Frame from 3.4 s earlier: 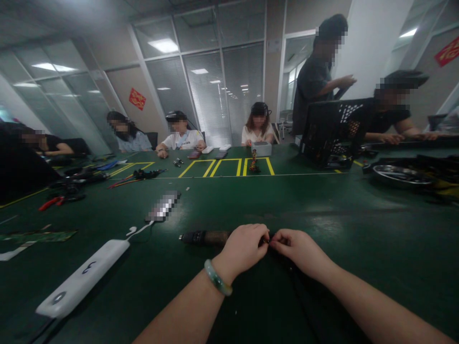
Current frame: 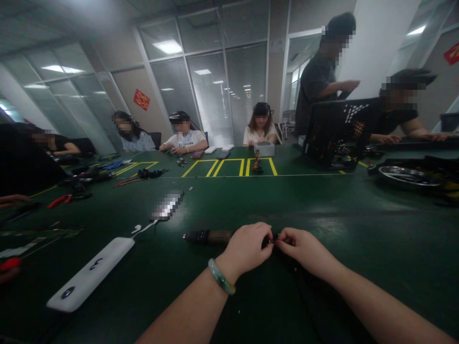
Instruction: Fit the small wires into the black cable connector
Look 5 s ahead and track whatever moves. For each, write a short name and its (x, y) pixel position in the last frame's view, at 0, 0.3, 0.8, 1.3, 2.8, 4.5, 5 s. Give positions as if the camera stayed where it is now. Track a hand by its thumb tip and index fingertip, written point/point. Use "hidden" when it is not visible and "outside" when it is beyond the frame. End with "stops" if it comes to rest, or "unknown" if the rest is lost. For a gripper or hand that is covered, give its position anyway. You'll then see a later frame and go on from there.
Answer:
black electric screwdriver with cable: (230, 237) (231, 237) (231, 237) (231, 237) hidden hidden (251, 272)
left hand: (272, 246)/(272, 241) (270, 244)/(272, 241) (271, 245)/(271, 241) (270, 245)/(271, 241) (282, 257)/(286, 237) (286, 256)/(288, 235) (291, 260)/(290, 240)

